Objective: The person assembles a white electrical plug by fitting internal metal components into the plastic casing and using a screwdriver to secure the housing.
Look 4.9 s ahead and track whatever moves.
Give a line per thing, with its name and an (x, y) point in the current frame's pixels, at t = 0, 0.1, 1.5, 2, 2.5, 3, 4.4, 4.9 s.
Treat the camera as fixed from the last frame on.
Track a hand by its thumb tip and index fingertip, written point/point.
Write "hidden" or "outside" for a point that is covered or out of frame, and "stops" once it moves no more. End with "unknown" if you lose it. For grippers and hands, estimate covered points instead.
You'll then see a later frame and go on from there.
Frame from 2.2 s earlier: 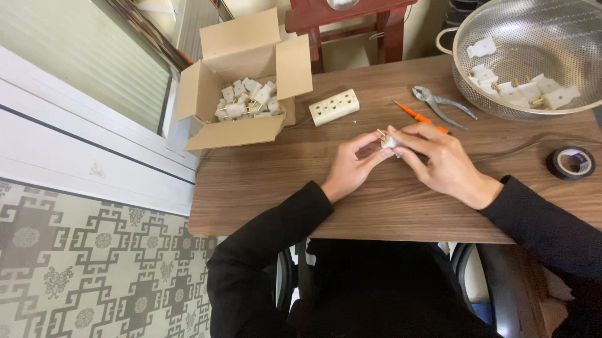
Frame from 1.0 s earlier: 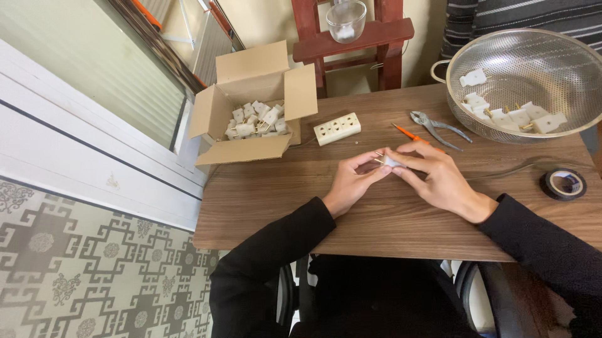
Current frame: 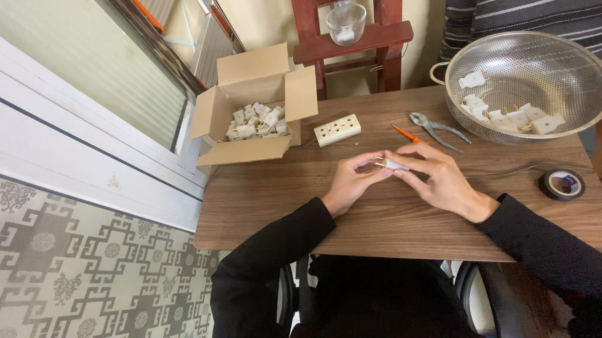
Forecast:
brown electrical cord: (515, 171) (516, 171) (517, 170) (518, 170) (515, 167) (490, 169) stops
left hand: (394, 172)/(387, 151) (393, 173)/(387, 151) (390, 171)/(387, 150) (391, 170)/(387, 149) (391, 169)/(386, 149) (393, 179)/(388, 156) (380, 166)/(387, 163) (377, 168)/(383, 161)
right hand: (395, 173)/(386, 157) (394, 173)/(386, 156) (396, 172)/(389, 157) (396, 169)/(389, 155) (396, 169)/(390, 156) (395, 173)/(392, 159) (395, 181)/(391, 167) (402, 166)/(399, 155)

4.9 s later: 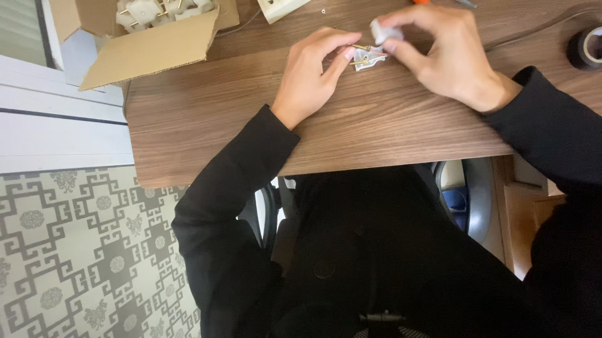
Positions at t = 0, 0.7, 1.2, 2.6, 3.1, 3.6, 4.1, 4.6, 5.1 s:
left hand: (351, 49)/(360, 36) (353, 48)/(359, 49) (350, 61)/(354, 40) (353, 56)/(355, 55) (355, 54)/(357, 48) (361, 51)/(363, 34) (372, 61)/(373, 32) (378, 61)/(367, 20) (369, 51)/(369, 44)
right hand: (387, 42)/(384, 23) (384, 65)/(389, 47) (389, 49)/(396, 47) (390, 50)/(380, 50) (379, 62)/(377, 54) (388, 53)/(389, 47) (385, 52)/(383, 53) (380, 52)/(383, 55) (376, 54)/(381, 55)

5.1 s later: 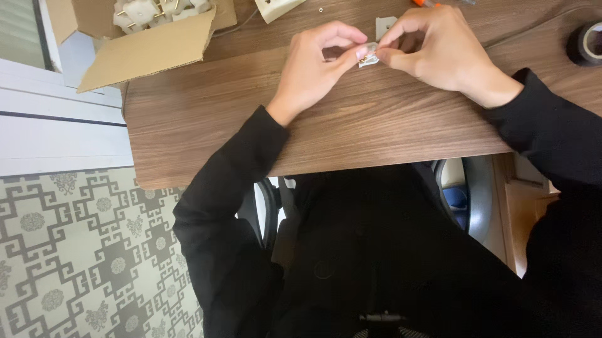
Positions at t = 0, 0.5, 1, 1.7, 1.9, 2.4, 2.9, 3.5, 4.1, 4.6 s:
brass plug pin: (366, 54) (365, 50) (363, 40) (360, 41) stops
left hand: (367, 50)/(367, 43) (357, 52)/(368, 37) (362, 38)/(364, 27) (358, 38)/(362, 24) (357, 38)/(361, 27) (355, 44)/(358, 28) (356, 59)/(353, 53) (348, 52)/(355, 49) (354, 54)/(359, 51) (355, 57)/(361, 47)
right hand: (375, 53)/(379, 54) (380, 53)/(380, 54) (380, 46)/(380, 44) (371, 56)/(366, 37) (370, 58)/(361, 40) (376, 51)/(365, 38) (378, 49)/(369, 42) stops

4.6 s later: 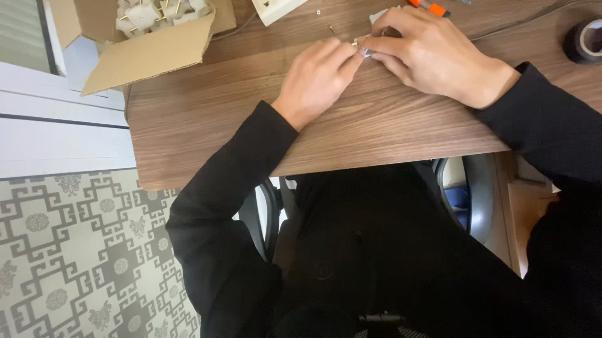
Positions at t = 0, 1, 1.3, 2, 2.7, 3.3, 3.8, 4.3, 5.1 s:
white plug cover: (378, 17) (378, 17) (378, 17) (381, 25) (371, 47) (369, 47) (370, 46) (370, 45) (376, 43)
brown electrical cord: (514, 25) (515, 26) (514, 27) (536, 17) (512, 27) (510, 30) (509, 28) (519, 23) (518, 26)
left hand: (353, 58)/(359, 49) (338, 50)/(351, 56) (357, 56)/(356, 55) (350, 60)/(353, 59) (358, 62)/(356, 60) (359, 59)/(352, 46) (359, 63)/(357, 33) (361, 57)/(361, 42) (367, 56)/(372, 32)
right hand: (376, 54)/(364, 44) (373, 59)/(365, 45) (375, 59)/(366, 45) (385, 32)/(371, 20) (365, 60)/(364, 42) (363, 59)/(365, 45) (363, 61)/(363, 48) (383, 56)/(367, 40) (384, 57)/(392, 42)

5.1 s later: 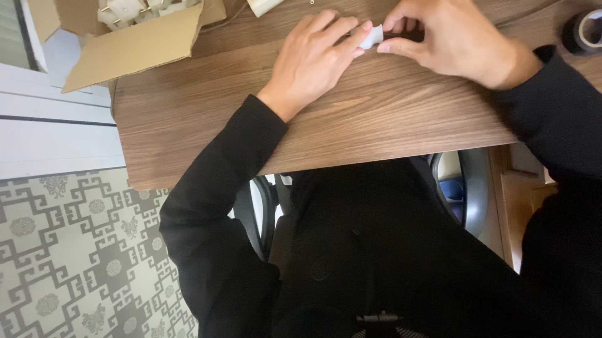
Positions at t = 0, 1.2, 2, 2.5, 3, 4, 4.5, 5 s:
white plug base with brass prongs: (372, 39) (369, 57) (371, 60) (370, 68) (368, 40) (362, 43) (371, 42) (376, 31)
white plug cover: (373, 36) (368, 51) (370, 55) (371, 64) (370, 35) (363, 38) (374, 38) (378, 28)
brass plug pin: hidden hidden hidden hidden hidden (347, 35) (357, 32) (366, 20)
brown electrical cord: (517, 18) (527, 17) (519, 18) (515, 19) (551, 8) (534, 6) (523, 14) (525, 11)
left hand: (363, 49)/(368, 24) (357, 56)/(372, 35) (364, 60)/(360, 49) (364, 56)/(365, 52) (365, 49)/(363, 10) (369, 61)/outside (371, 59)/(354, 7) (383, 59)/outside
right hand: (380, 50)/(388, 35) (373, 55)/(378, 39) (370, 59)/(373, 45) (372, 64)/(375, 49) (371, 47)/(379, 36) (368, 51)/(366, 38) (373, 47)/(374, 35) (375, 42)/(388, 26)

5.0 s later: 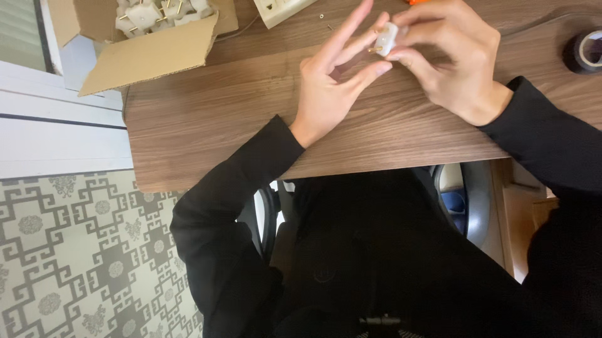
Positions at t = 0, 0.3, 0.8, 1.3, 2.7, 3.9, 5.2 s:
white plug base with brass prongs: (386, 41) (394, 47) (391, 52) (394, 61) (383, 52) (367, 88) (365, 61)
white plug cover: (388, 38) (395, 43) (392, 49) (395, 57) (384, 50) (369, 86) (367, 58)
brass plug pin: (377, 30) (388, 37) (389, 46) hidden (371, 30) (351, 76) (344, 54)
brown electrical cord: (531, 25) (528, 26) (530, 31) (527, 37) (538, 43) (560, 22) (560, 22)
left hand: (392, 68)/(367, 2) (390, 58)/(382, 13) (383, 68)/(382, 41) (389, 74)/(389, 55) (377, 56)/(379, 45) (363, 90)/(364, 85) (358, 69)/(360, 50)
right hand: (385, 51)/(398, 37) (379, 47)/(400, 32) (389, 64)/(401, 29) (395, 69)/(390, 51) (389, 73)/(393, 72) (386, 51)/(384, 32) outside

